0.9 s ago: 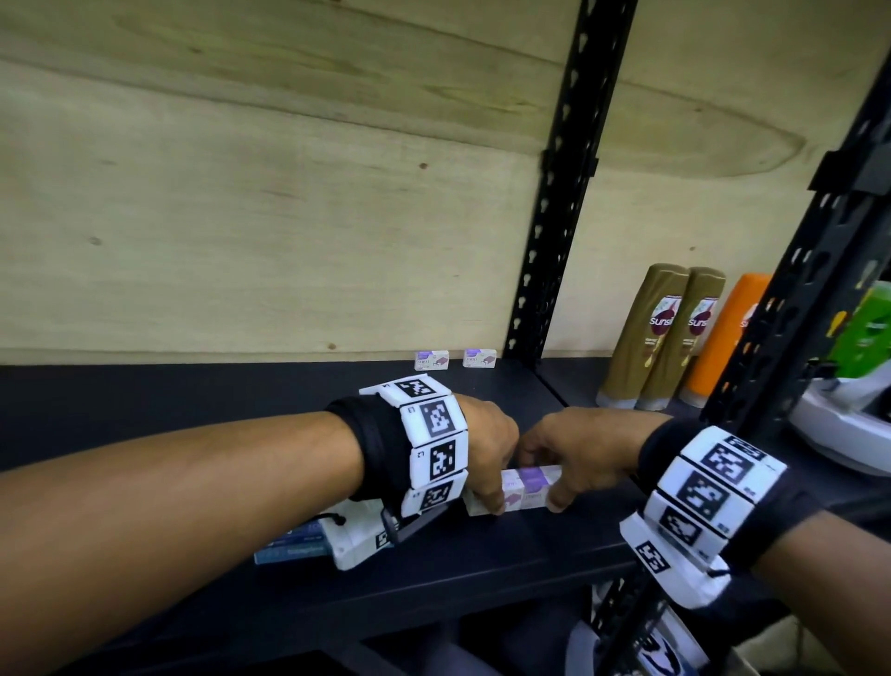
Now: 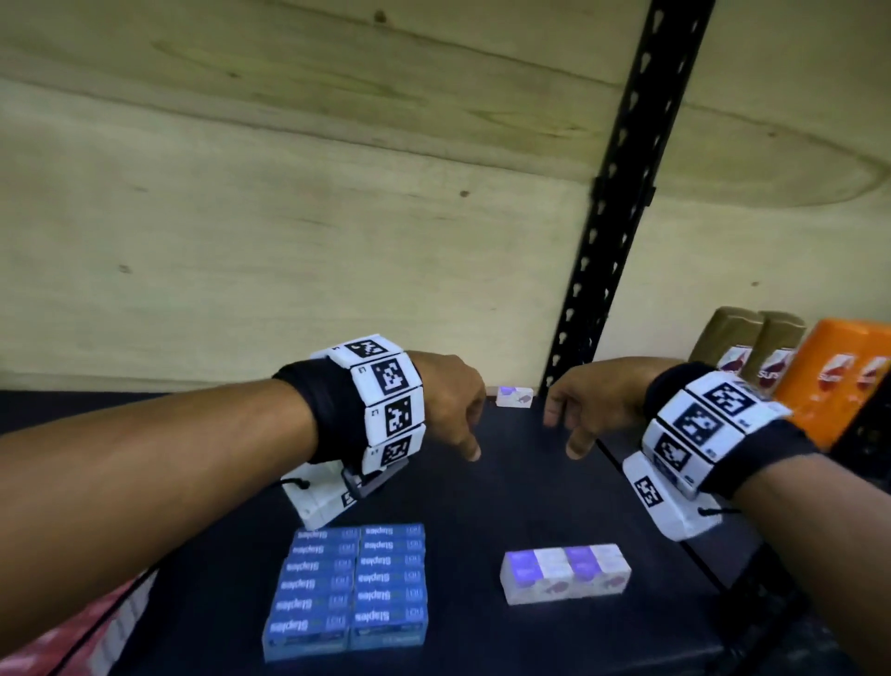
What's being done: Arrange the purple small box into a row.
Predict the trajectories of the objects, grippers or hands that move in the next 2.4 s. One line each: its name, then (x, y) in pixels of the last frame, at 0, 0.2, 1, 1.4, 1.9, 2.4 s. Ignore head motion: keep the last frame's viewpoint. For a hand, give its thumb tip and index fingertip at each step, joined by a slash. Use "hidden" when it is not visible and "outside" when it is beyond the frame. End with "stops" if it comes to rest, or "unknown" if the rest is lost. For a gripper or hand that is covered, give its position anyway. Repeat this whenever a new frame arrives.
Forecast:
small purple and white box: (466, 398) (466, 398) (466, 405) (475, 464) (499, 542) (519, 545)
small purple and white box: (514, 397) (514, 397) (515, 396) (536, 452) (590, 533) (601, 545)
left hand: (484, 454)/(473, 424) (468, 413)/(458, 388) (459, 404)/(451, 395) (465, 458)/(461, 448) (490, 537)/(487, 522) (497, 601)/(506, 549)
right hand: (571, 459)/(550, 428) (561, 415)/(545, 395) (535, 403)/(531, 393) (559, 451)/(547, 438) (617, 532)/(599, 515) (653, 550)/(604, 535)

